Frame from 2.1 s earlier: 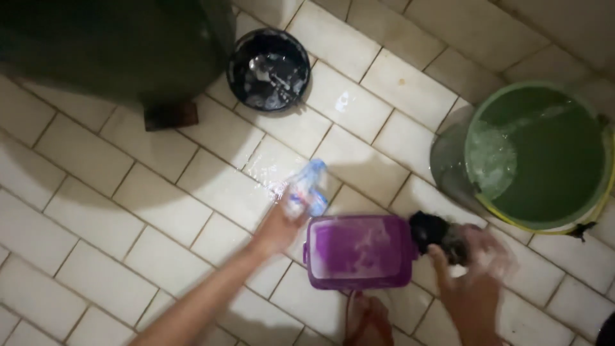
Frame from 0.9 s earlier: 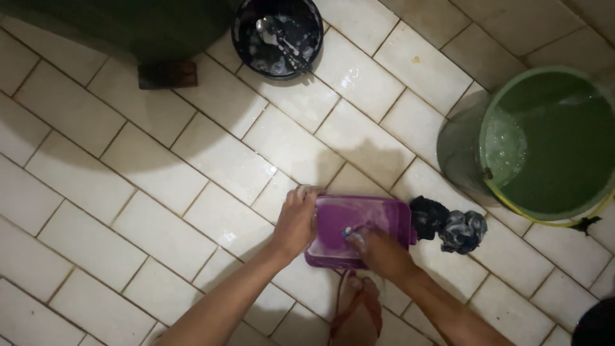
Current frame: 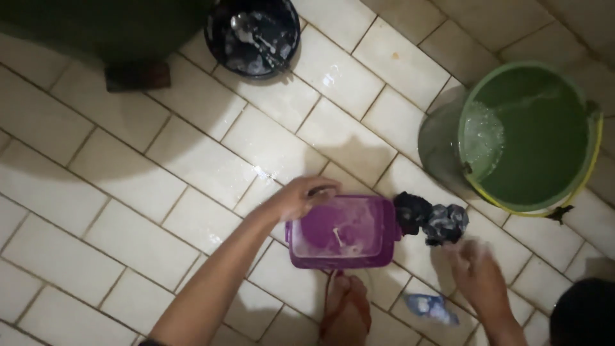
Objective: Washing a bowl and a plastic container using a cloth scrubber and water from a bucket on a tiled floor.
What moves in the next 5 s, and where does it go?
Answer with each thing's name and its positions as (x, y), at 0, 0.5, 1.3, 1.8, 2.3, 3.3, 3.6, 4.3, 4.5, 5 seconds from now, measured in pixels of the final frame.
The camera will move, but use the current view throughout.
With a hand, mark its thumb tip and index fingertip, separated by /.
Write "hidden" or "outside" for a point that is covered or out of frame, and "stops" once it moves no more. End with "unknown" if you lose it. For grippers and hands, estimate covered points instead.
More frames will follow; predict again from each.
dark grey cloth scrubber: (446, 224) (369, 236) (348, 205) (361, 216) (315, 251) (310, 244) (368, 233) (311, 242) (369, 233) (373, 220)
left hand: (329, 195)/(336, 179) (339, 199)/(345, 197) (335, 192)/(334, 193) (328, 191)/(333, 197) (331, 199)/(341, 202) (334, 193)/(336, 198) (334, 198)/(336, 202) (326, 200)/(327, 204) (322, 209)/(334, 202) (323, 199)/(335, 196)
right hand: (440, 260)/(450, 255) (371, 255)/(375, 227) (355, 235)/(351, 219) (363, 234)/(358, 219) (315, 259)/(313, 246) (319, 252)/(322, 251) (357, 257)/(354, 239) (313, 251)/(315, 241) (363, 242)/(359, 223) (359, 237)/(353, 219)

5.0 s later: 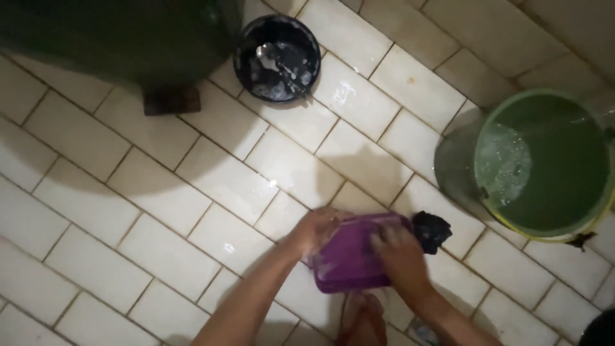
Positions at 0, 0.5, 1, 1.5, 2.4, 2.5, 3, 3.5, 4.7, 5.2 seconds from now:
purple plastic container: (361, 253) (360, 254) (341, 214) (336, 195) (343, 205) (355, 219) (364, 221) (368, 231) (335, 186) (317, 191)
dark grey cloth scrubber: (386, 236) (369, 246) (351, 255) (417, 199) (345, 191) (365, 218) (385, 244) (408, 190) (292, 221) (327, 220)
left hand: (337, 215)/(349, 212) (345, 226)/(348, 218) (322, 166)/(340, 177) (274, 167)/(298, 180) (321, 161)/(344, 170) (334, 172)/(354, 187) (351, 184)/(368, 181) (360, 210)/(367, 214) (267, 199)/(282, 222) (260, 185)/(280, 212)
right hand: (373, 254)/(366, 235) (360, 255)/(356, 233) (325, 259)/(333, 243) (409, 182)/(414, 180) (355, 191)/(349, 174) (370, 208)/(366, 192) (371, 225)/(363, 210) (385, 185)/(405, 178) (301, 203)/(300, 195) (309, 225)/(311, 206)

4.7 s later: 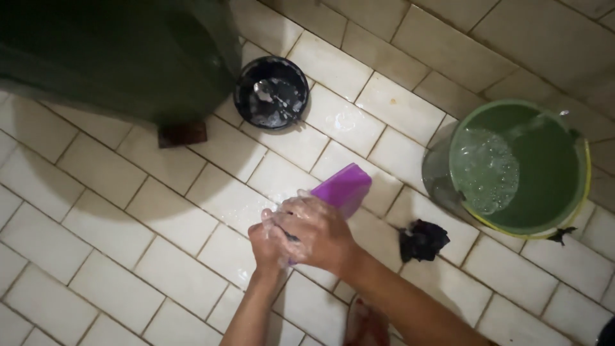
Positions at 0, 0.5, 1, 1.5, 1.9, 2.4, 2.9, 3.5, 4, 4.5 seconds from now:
purple plastic container: (332, 200) (314, 204) (317, 201) (327, 221) (324, 233) (340, 223) (323, 210) (346, 231) (362, 270) (360, 269)
dark grey cloth scrubber: (290, 229) (324, 229) (294, 248) (363, 190) (378, 178) (381, 194) (340, 189) (409, 201) (375, 297) (365, 289)
left hand: (270, 214)/(285, 236) (262, 200)/(281, 226) (256, 212)/(276, 206) (300, 243)/(315, 234) (251, 223)/(275, 219) (320, 210)/(309, 228) (307, 206)/(310, 212) (362, 278)/(361, 263) (359, 239)/(369, 228) (352, 239)/(360, 234)
right hand: (297, 212)/(296, 205) (307, 235)/(309, 217) (292, 257)/(290, 249) (350, 184)/(355, 186) (364, 171)/(370, 185) (390, 173)/(370, 184) (327, 196)/(322, 176) (396, 192)/(402, 189) (367, 300)/(366, 287) (360, 304)/(357, 296)

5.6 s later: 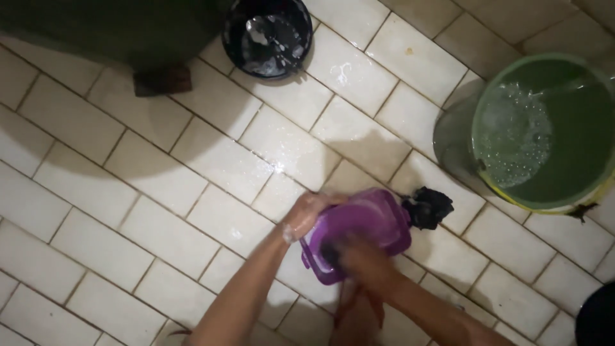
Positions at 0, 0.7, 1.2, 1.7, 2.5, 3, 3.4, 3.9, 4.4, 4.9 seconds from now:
purple plastic container: (357, 235) (365, 233) (322, 220) (332, 198) (342, 203) (322, 200) (327, 171) (307, 174) (301, 179) (306, 185)
dark grey cloth scrubber: (334, 254) (350, 257) (366, 253) (404, 154) (377, 143) (349, 170) (290, 223) (290, 160) (296, 151) (337, 231)
left hand: (332, 196)/(339, 208) (346, 203)/(357, 199) (300, 162)/(331, 168) (271, 169)/(288, 184) (298, 199)/(308, 221) (279, 194)/(290, 219) (262, 183)/(291, 194) (235, 194)/(261, 186) (257, 176)/(274, 170) (248, 166)/(276, 160)
right hand: (349, 260)/(342, 243) (343, 275)/(347, 256) (345, 267)/(345, 233) (390, 156)/(389, 157) (383, 148)/(371, 132) (337, 167)/(335, 159) (269, 228)/(270, 209) (272, 177)/(280, 149) (297, 147)/(296, 124) (317, 227)/(304, 214)

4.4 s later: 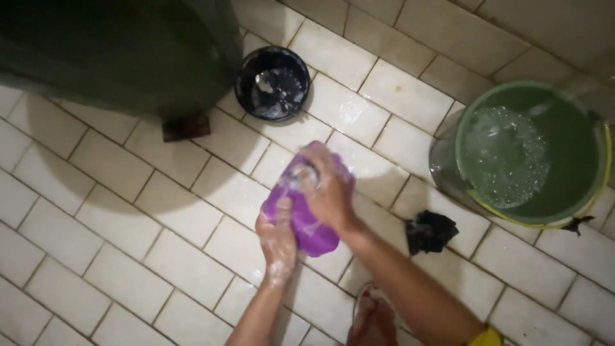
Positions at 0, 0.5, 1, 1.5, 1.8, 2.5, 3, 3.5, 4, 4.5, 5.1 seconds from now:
purple plastic container: (308, 202) (310, 201) (317, 204) (328, 217) (326, 223) (332, 184) (310, 195) (293, 203) (307, 188) (316, 194) (324, 191)
dark grey cloth scrubber: (303, 175) (338, 241) (346, 223) (383, 204) (385, 204) (325, 200) (299, 179) (324, 181) (261, 227) (298, 186) (305, 222)
left hand: (270, 199)/(285, 194) (261, 187)/(285, 181) (279, 215)/(290, 206) (271, 213)/(293, 207) (259, 205)/(283, 203) (312, 175)/(328, 192) (301, 193)/(314, 198) (264, 206)/(277, 220) (248, 210)/(271, 200) (261, 210)/(278, 200) (268, 213)/(291, 209)
right hand: (304, 171)/(302, 152) (321, 239)/(308, 225) (319, 232)/(326, 222) (392, 163)/(374, 167) (382, 164)/(368, 178) (318, 210)/(322, 183) (285, 183)/(288, 164) (326, 146)/(315, 151) (262, 213)/(266, 193) (302, 183)/(303, 167) (288, 210)/(291, 197)

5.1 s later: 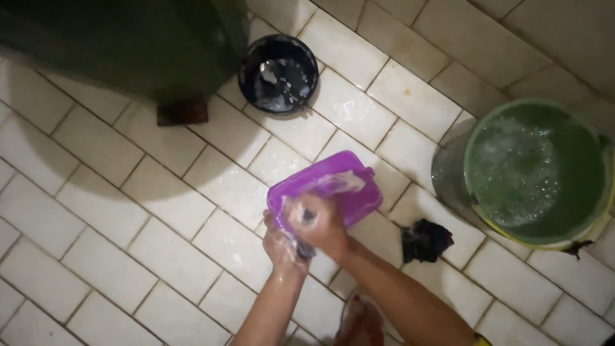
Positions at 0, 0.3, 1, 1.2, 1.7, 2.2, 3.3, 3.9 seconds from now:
purple plastic container: (325, 196) (325, 205) (316, 215) (326, 202) (320, 200) (330, 200) (334, 203) (331, 214)
dark grey cloth scrubber: (306, 229) (309, 204) (352, 194) (303, 201) (266, 236) (276, 240) (327, 243) (362, 172)
left hand: (266, 215)/(289, 212) (266, 218)/(285, 210) (268, 230)/(284, 215) (271, 227)/(288, 216) (268, 229)/(280, 218) (267, 219)/(293, 205) (284, 229)/(302, 212) (266, 212)/(283, 237)
right hand: (288, 215)/(293, 202) (306, 218)/(297, 197) (321, 207)/(323, 182) (306, 218)/(306, 194) (269, 234)/(268, 210) (264, 240)/(264, 221) (313, 231)/(311, 205) (371, 167)/(364, 170)

